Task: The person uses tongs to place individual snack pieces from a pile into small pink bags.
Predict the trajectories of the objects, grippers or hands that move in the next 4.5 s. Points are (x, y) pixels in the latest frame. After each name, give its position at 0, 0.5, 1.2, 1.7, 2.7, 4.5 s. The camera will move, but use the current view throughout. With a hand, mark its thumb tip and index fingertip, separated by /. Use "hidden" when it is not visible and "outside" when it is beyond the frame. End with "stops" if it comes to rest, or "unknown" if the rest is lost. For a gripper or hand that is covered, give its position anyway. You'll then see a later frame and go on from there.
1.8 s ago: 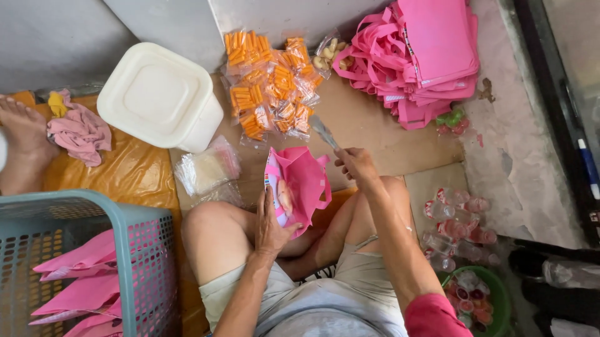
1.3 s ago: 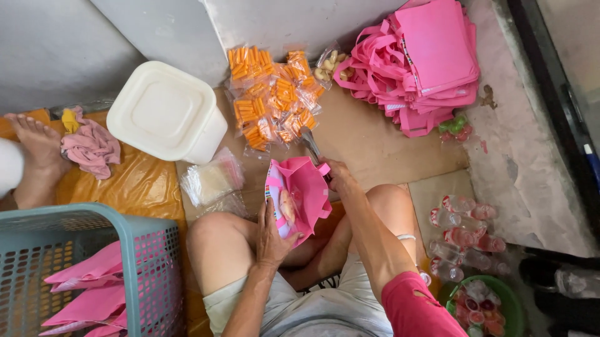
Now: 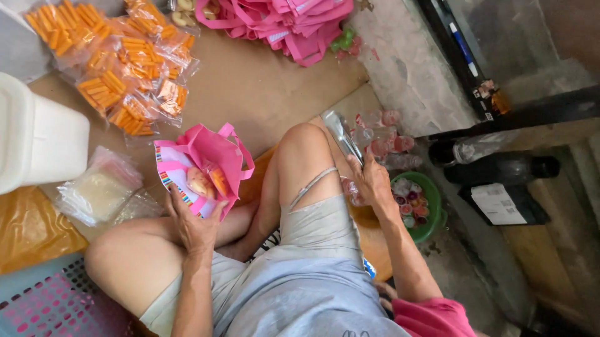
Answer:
metal tongs: (344, 138) (361, 153) (167, 126) (213, 130) (236, 118) (325, 42)
small pink gift bag: (203, 171) (204, 171) (199, 181) (196, 182) (200, 175) hidden
left hand: (227, 203)/(171, 184) (225, 203)/(172, 187) (192, 199)/(175, 187) (175, 198)/(170, 194) (182, 176)/(184, 177) (188, 281)/(150, 267)
right hand: (348, 158)/(361, 165) (354, 178)/(370, 181) (184, 160)/(201, 151) (225, 157)/(234, 152) (221, 153)/(221, 155) (331, 52)/(325, 62)

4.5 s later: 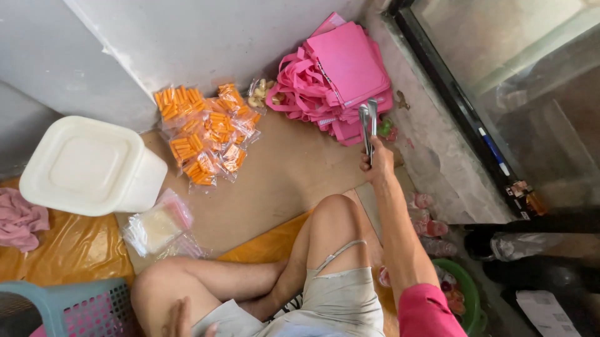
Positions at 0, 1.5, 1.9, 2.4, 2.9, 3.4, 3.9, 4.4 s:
metal tongs: (368, 129) (364, 93) (327, 201) (294, 209) (275, 222) (291, 234) (383, 204) (298, 151)
small pink gift bag: (349, 64) (352, 48) (276, 183) (258, 242) (250, 243) (275, 281) (286, 242) (273, 192)
left hand: (214, 321)/(185, 299) (225, 300)/(196, 285) (235, 261)/(180, 224) (252, 251)/(249, 252) (269, 283)/(251, 239) (266, 282)/(264, 259) (224, 271)/(234, 257) (242, 205)/(236, 173)
right hand: (373, 137)/(366, 144) (366, 108)/(362, 117) (353, 218)/(356, 232) (305, 232)/(300, 251) (255, 261)/(265, 251) (269, 275)/(278, 266) (344, 238)/(353, 239) (316, 179)/(320, 168)

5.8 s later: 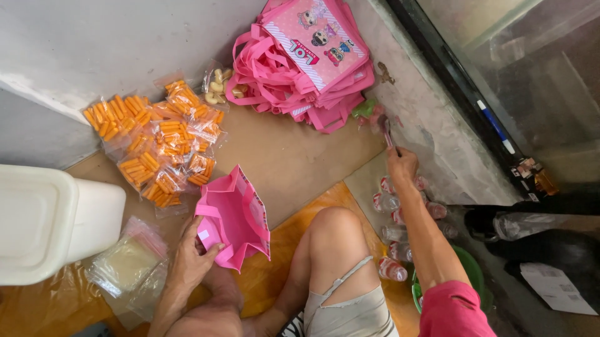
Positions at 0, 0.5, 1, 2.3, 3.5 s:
metal tongs: (389, 137) (346, 198) (257, 195) (255, 173) (230, 173)
small pink gift bag: (234, 217) (229, 221) (227, 223) (219, 227) (219, 224)
packet of green and red candies: (368, 112) (311, 170) hidden hidden hidden
packet of beige snacks: (217, 86) (217, 86) (217, 86) (224, 154) (215, 237)
left hand: (223, 245)/(201, 215) (221, 248)/(198, 215) (211, 249)/(194, 214) (210, 245)/(191, 213) (194, 253)/(179, 219)
right hand: (391, 148)/(389, 156) (367, 221)/(362, 220) (273, 216)/(280, 201) (261, 177)/(264, 186) (249, 186)/(254, 191)

